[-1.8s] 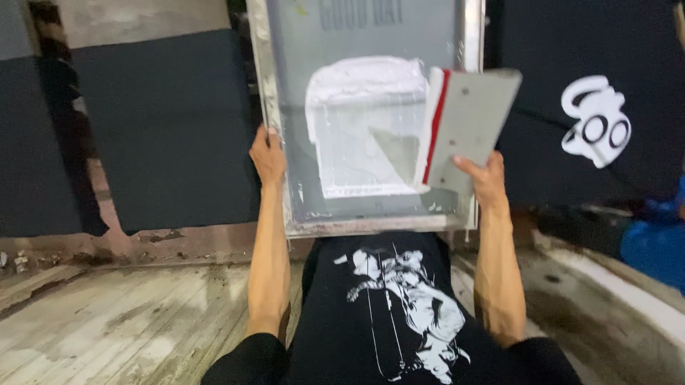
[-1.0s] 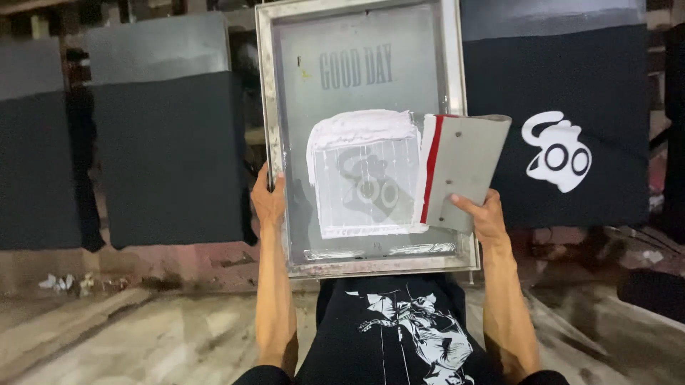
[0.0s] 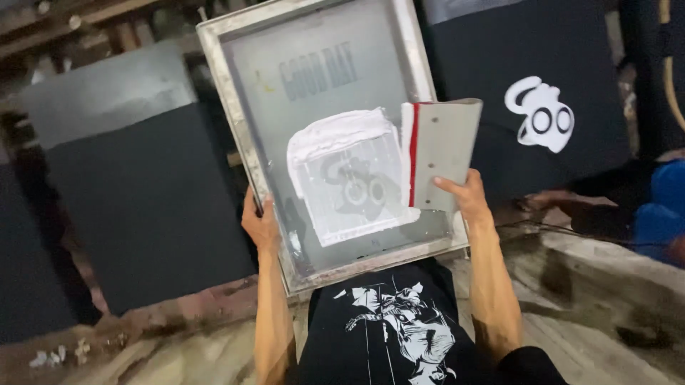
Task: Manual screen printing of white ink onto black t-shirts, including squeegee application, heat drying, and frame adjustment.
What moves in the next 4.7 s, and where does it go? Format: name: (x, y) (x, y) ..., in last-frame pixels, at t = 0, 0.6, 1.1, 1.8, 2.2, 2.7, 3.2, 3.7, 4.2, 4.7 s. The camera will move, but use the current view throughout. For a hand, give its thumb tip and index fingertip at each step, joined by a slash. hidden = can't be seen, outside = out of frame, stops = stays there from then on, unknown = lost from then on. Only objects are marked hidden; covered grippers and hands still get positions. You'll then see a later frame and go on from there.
metal squeegee with red blade: (439, 155) (436, 159) (426, 143) (344, 135) (350, 156) (375, 150) (349, 158) (345, 134) (368, 210) (359, 165)
left hand: (268, 193)/(251, 183) (270, 191)/(250, 182) (264, 180)/(239, 172) (284, 153)/(295, 126) (262, 169)/(259, 143) (273, 175)/(267, 154) (320, 177)/(319, 154) (297, 159)/(304, 153) (334, 223)/(335, 220) (313, 184)/(320, 188)
right hand: (422, 180)/(437, 176) (417, 184)/(438, 184) (411, 171)/(429, 171) (378, 140)/(380, 133) (375, 165)/(372, 150) (397, 176)/(403, 164) (384, 152)/(371, 148) (389, 132)/(384, 133) (394, 213)/(392, 201) (394, 167)/(387, 159)

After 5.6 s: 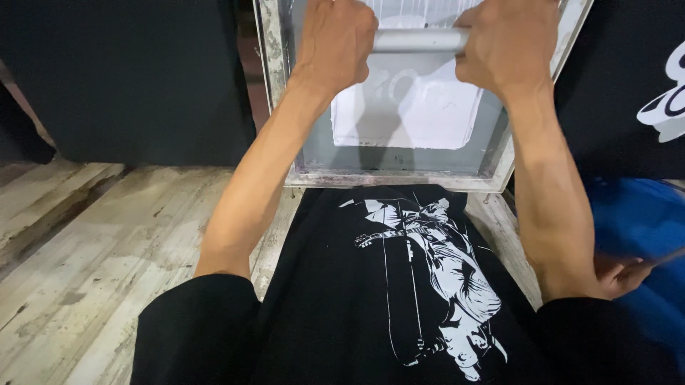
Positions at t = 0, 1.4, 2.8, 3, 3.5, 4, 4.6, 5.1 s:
metal squeegee with red blade: (417, 41) (401, 151) (406, 78) (405, 101) (401, 152) (434, 137) (541, 113) (522, 114)
left hand: (338, 44)/(350, 52) (348, 162)/(355, 151) (332, 84)/(345, 93) (334, 106)/(343, 117) (350, 162)/(358, 154) (341, 149)/(330, 102) (265, 67)/(261, 52) (266, 66)/(264, 51)
right hand: (478, 49)/(470, 44) (434, 165)/(434, 146) (454, 91)/(444, 69) (449, 111)/(439, 93) (435, 166)/(434, 146) (458, 172)/(464, 153) (497, 146)/(515, 139) (486, 147)/(507, 136)

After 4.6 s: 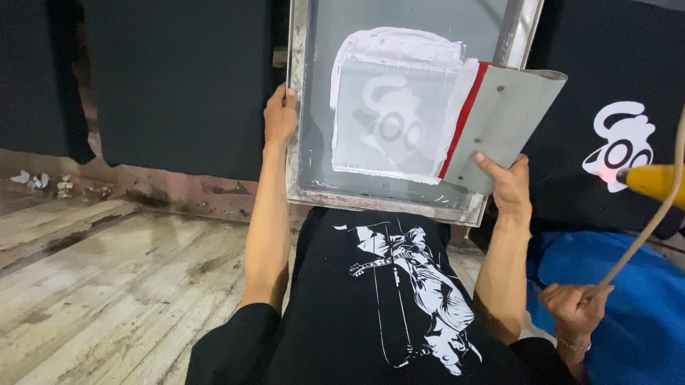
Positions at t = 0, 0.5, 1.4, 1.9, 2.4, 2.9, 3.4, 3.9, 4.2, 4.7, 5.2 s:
metal screen printing frame: (398, 64) (401, 64) (400, 64) (399, 66) (396, 52) (387, 65) (377, 52) (389, 67) stops
metal squeegee with red blade: (498, 126) (484, 130) (489, 127) (493, 134) (490, 127) (486, 125) (480, 109) (479, 90) (390, 67) (389, 64) (375, 152)
left hand: (290, 89)/(289, 83) (292, 86)/(292, 81) (292, 85)/(293, 84) (287, 83)/(289, 89) (287, 84)/(274, 70) (284, 93)/(272, 76) (285, 83)/(270, 68) (284, 55)/(281, 50) (330, 57)/(326, 24) (325, 72)/(335, 71) (332, 160)/(335, 154)
right hand: (467, 153)/(483, 151) (459, 154)/(477, 151) (466, 153)/(481, 148) (462, 159)/(486, 141) (457, 157)/(481, 141) (453, 149)/(474, 139) (455, 135)/(474, 131) (456, 122)/(474, 111) (430, 80)/(426, 75) (433, 80)/(418, 71) (407, 166)/(404, 147)

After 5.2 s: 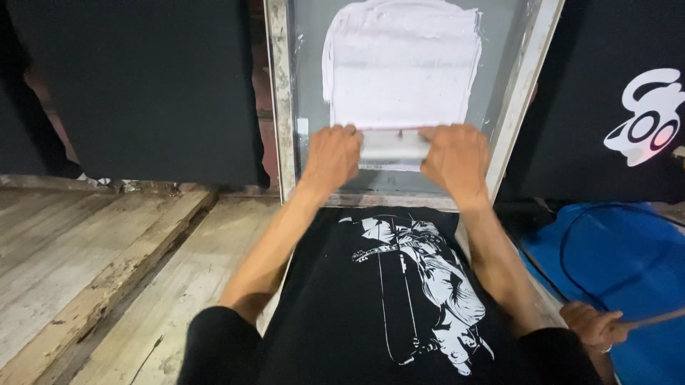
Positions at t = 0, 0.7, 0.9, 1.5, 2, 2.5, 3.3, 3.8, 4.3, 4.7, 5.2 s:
metal squeegee with red blade: (394, 147) (405, 35) (401, 54) (398, 110) (392, 160) (396, 140) (399, 97) (394, 148) (390, 181) (458, 137) (506, 118)
left hand: (347, 157)/(351, 151) (348, 42)/(348, 41) (327, 56)/(342, 58) (333, 111)/(345, 122) (344, 165)/(351, 163) (346, 144)/(351, 143) (333, 99)/(345, 108) (341, 154)/(349, 154) (348, 191)/(353, 184) (279, 121)/(269, 99) (274, 80)/(278, 78)
right hand: (430, 160)/(426, 140) (432, 48)/(446, 38) (442, 60)/(439, 52) (434, 112)/(425, 101) (419, 172)/(420, 153) (435, 151)/(431, 134) (437, 101)/(426, 89) (421, 159)/(419, 141) (422, 196)/(418, 179) (461, 179)/(480, 151) (477, 146)/(492, 139)

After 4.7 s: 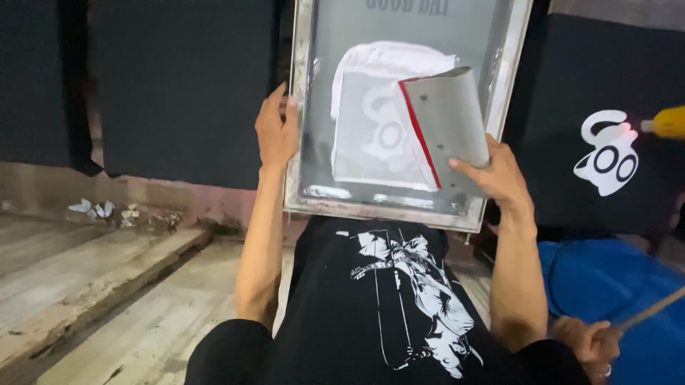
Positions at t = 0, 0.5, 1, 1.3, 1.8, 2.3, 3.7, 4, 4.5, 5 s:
metal squeegee with red blade: (444, 128) (485, 120) (485, 124) (500, 116) (498, 120) (498, 116) (388, 140) (381, 185) (394, 70) (387, 119)
left hand: (293, 99)/(287, 85) (291, 87)/(293, 90) (287, 78)/(292, 88) (298, 75)/(297, 80) (302, 80)/(289, 68) (304, 83)/(289, 72) (354, 141)/(352, 140) (348, 197)/(348, 183) (340, 76)/(347, 69) (334, 117)/(343, 120)
right hand: (449, 163)/(464, 143) (462, 143)/(475, 141) (470, 143)/(480, 132) (480, 141)/(496, 132) (470, 140)/(483, 138) (473, 137)/(486, 131) (420, 145)/(419, 143) (417, 177)/(412, 183) (430, 87)/(429, 83) (416, 129)/(411, 120)

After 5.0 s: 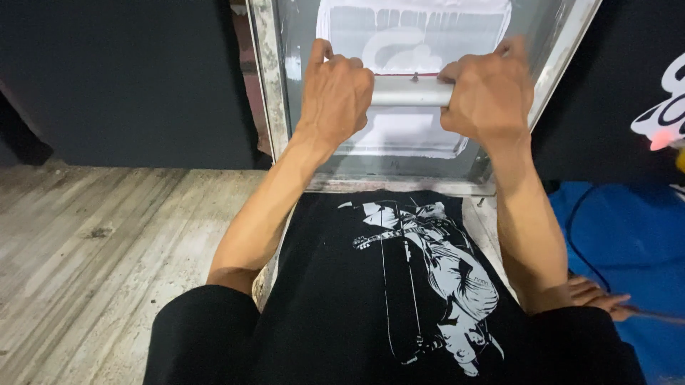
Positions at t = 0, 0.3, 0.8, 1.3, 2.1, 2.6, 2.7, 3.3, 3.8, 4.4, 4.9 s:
metal screen printing frame: (412, 21) (412, 21) (412, 21) (412, 21) (412, 21) (412, 21) (412, 21) (422, 27) (416, 34) (397, 24) (394, 32)
metal squeegee with red blade: (410, 91) (404, 127) (406, 165) (417, 28) (402, 137) (404, 161) (407, 171) (541, 130) (541, 137) (528, 132) (523, 137)
left hand: (335, 97)/(347, 107) (346, 136)/(354, 133) (355, 176)/(358, 166) (336, 35)/(352, 30) (346, 146)/(353, 145) (358, 178)/(363, 164) (381, 195)/(373, 157) (270, 99)/(268, 84) (265, 103)/(265, 90) (247, 104)/(227, 79) (254, 100)/(230, 75)
right hand: (450, 99)/(443, 82) (439, 139)/(435, 120) (443, 175)/(435, 164) (469, 43)/(463, 26) (437, 148)/(429, 130) (439, 178)/(434, 162) (443, 184)/(443, 164) (503, 159)/(518, 147) (500, 166)/(518, 151) (482, 166)/(505, 146) (487, 166)/(504, 156)

